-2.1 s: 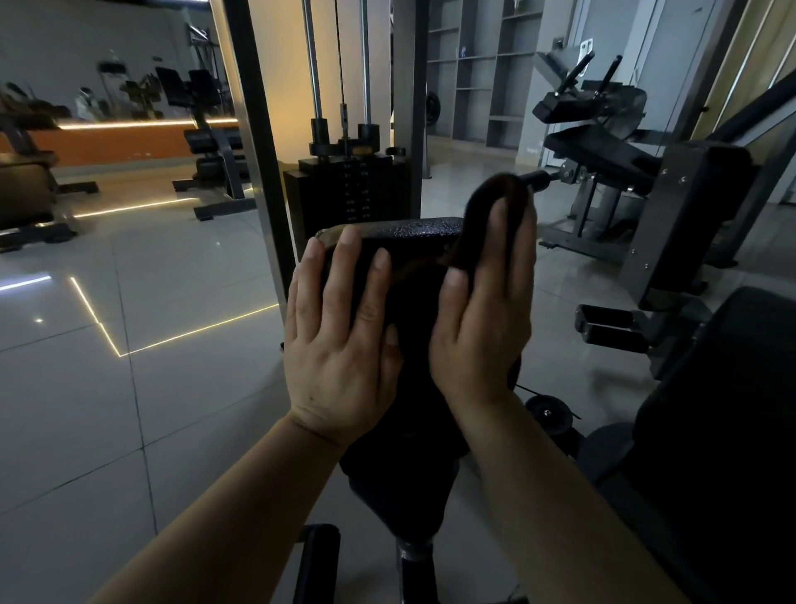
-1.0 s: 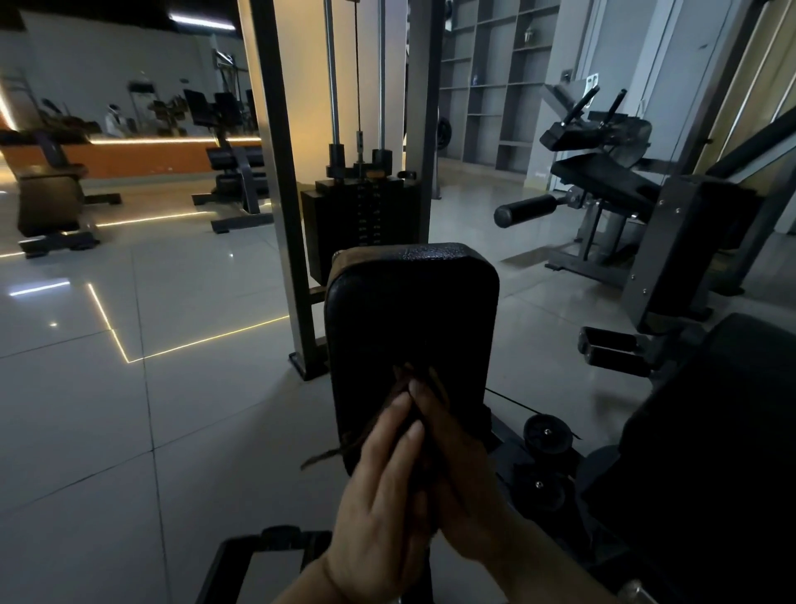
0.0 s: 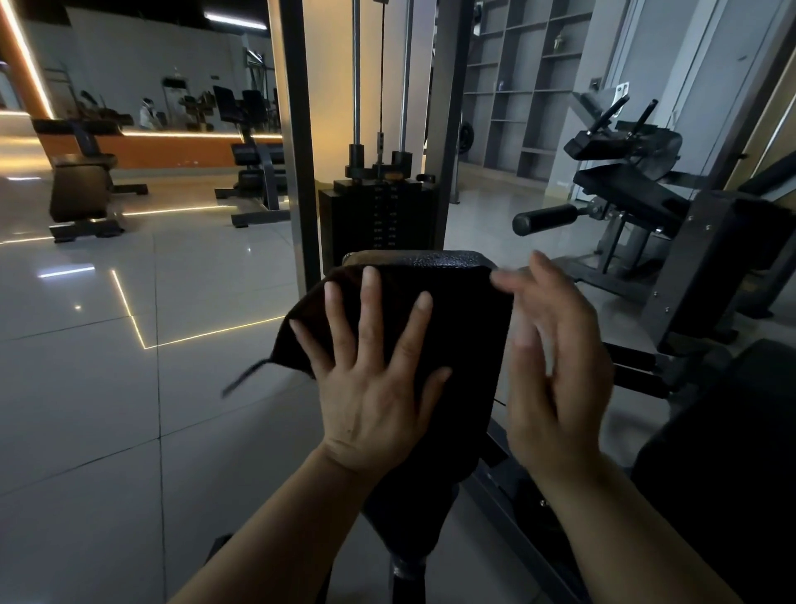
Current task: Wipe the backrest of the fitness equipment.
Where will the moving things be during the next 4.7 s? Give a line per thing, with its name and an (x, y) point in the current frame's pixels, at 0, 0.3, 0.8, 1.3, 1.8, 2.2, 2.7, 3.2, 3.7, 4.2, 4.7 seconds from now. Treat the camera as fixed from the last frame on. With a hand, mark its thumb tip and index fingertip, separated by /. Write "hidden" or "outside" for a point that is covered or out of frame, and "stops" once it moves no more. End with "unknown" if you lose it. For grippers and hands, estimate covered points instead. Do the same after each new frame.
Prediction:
dark brown cleaning cloth: (326, 326) (355, 290) (365, 277) (345, 374) (348, 411) (387, 276) (349, 429) (360, 336) (361, 358) (349, 437) (457, 243)
left hand: (444, 358)/(416, 283) (419, 364)/(388, 306) (432, 305)/(358, 244) (427, 393)/(380, 337) (402, 417)/(335, 374) (411, 291)/(348, 235) (402, 430)/(342, 390) (420, 353)/(334, 299) (389, 351)/(331, 319) (399, 440)/(345, 396) (512, 238)/(472, 257)
right hand: (530, 326)/(529, 271) (471, 276)/(469, 248) (492, 288)/(478, 254) (499, 289)/(488, 255) (505, 292)/(493, 260) (505, 291)/(493, 260) (502, 291)/(495, 259) (476, 288)/(490, 260) (478, 288)/(490, 260) (480, 289)/(494, 259) (577, 286)/(511, 245)

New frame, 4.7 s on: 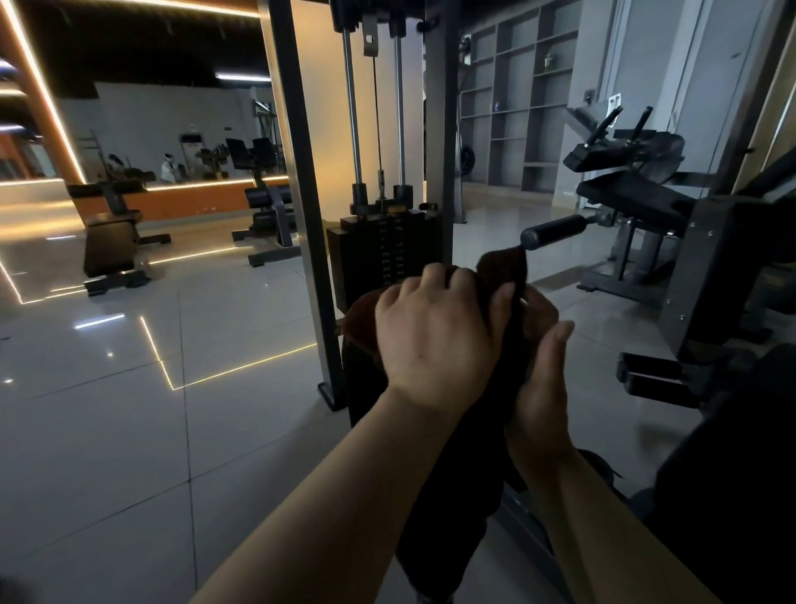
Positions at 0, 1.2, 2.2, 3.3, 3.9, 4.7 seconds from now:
dark brown cleaning cloth: (448, 284) (468, 300) (478, 502) (514, 409) (488, 483) hidden
left hand: (497, 277)/(465, 295) (433, 313)/(429, 263) (435, 319)/(437, 286) stops
right hand: (560, 320)/(497, 284) (499, 324)/(500, 293) (505, 461)/(489, 447) (529, 380)/(503, 401) (478, 470)/(508, 441) unknown

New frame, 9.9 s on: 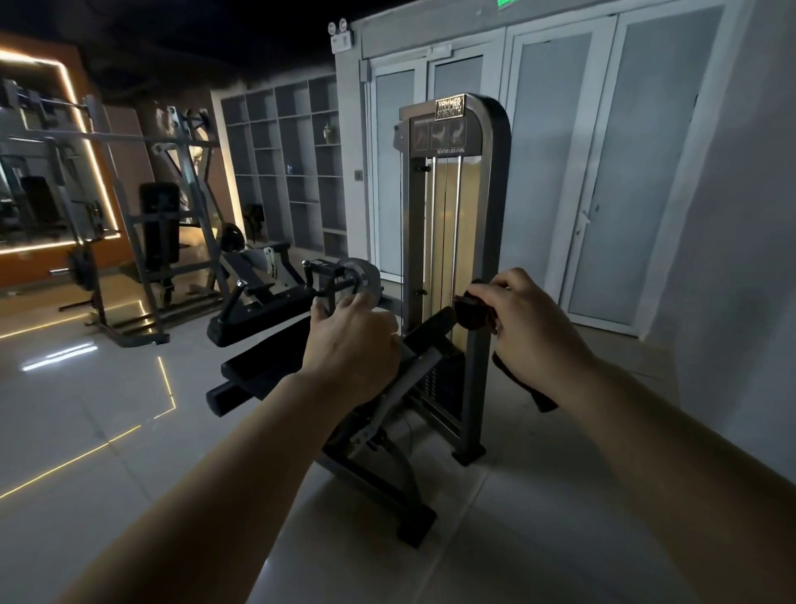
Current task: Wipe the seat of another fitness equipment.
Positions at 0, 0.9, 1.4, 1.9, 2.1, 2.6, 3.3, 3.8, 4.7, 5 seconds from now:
dark brown cleaning cloth: (473, 311) (441, 306) (428, 314) (436, 307) (421, 317) (431, 317) (442, 312) (430, 318) (439, 319) (446, 315)
left hand: (390, 330)/(391, 337) (402, 291)/(401, 298) (419, 320)/(429, 320) (420, 329)/(427, 322) (420, 329)/(427, 322) (417, 329)/(426, 324) (417, 332)/(424, 326) (414, 335)/(422, 329) stops
right hand: (492, 328)/(466, 278) (445, 303)/(437, 290) (420, 316)/(430, 309) (424, 313)/(438, 309) (406, 318)/(423, 315) (425, 319)/(437, 310) (439, 311)/(448, 306) (425, 320)/(433, 315) (435, 315)/(449, 312) (444, 312)/(454, 310)

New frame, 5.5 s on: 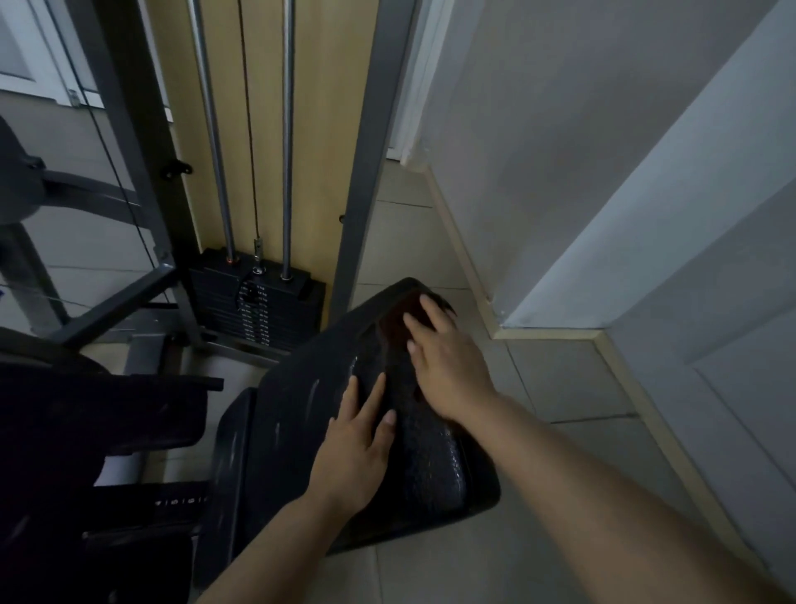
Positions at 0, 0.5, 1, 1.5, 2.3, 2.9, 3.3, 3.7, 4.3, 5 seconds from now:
dark brown cleaning cloth: (408, 321) (399, 412) (381, 374) (390, 296) (378, 405) (368, 400) (352, 344) (346, 343) (337, 352) (322, 345)
left hand: (389, 410)/(381, 368) (365, 439)/(350, 397) (356, 444)/(339, 405) (347, 453)/(333, 408) (352, 453)/(326, 417) (439, 411)/(401, 363) (395, 352)/(372, 320) (387, 347)/(372, 315) (373, 344)/(350, 320) (350, 353)/(333, 334)
right hand: (409, 327)/(405, 300) (423, 454)/(408, 427) (408, 419)/(403, 389) (384, 310)/(382, 273) (385, 438)/(385, 394) (442, 381)/(418, 354) (418, 397)/(437, 338) (412, 412)/(421, 361) (402, 356)/(404, 317) (399, 359)/(406, 323)

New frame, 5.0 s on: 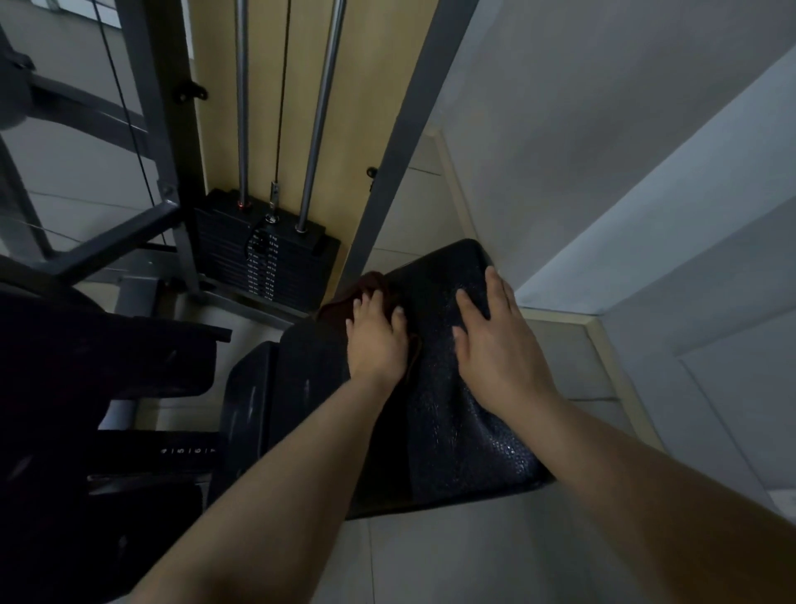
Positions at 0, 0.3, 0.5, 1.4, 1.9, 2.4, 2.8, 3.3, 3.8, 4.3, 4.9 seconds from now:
dark brown cleaning cloth: (363, 303) (371, 391) (367, 316) (334, 345) (330, 343) (336, 380) (324, 392) (294, 360) (289, 358) (293, 383) (292, 395)
left hand: (395, 314)/(374, 292) (421, 404)/(388, 366) (402, 310)/(376, 290) (378, 348)/(352, 323) (368, 341)/(344, 317) (376, 375)/(355, 341) (368, 428)/(351, 384) (327, 368)/(306, 343) (323, 356)/(302, 336) (329, 387)/(307, 355) (324, 399)/(300, 371)
right hand: (457, 325)/(463, 287) (457, 321)/(462, 281) (457, 320)/(463, 280) (443, 407)/(454, 371) (415, 376)/(427, 343) (412, 370)/(424, 336) (403, 365)/(418, 332) (398, 368)/(416, 334) (366, 367)/(378, 328) (357, 352)/(370, 314) (362, 435)/(368, 405)

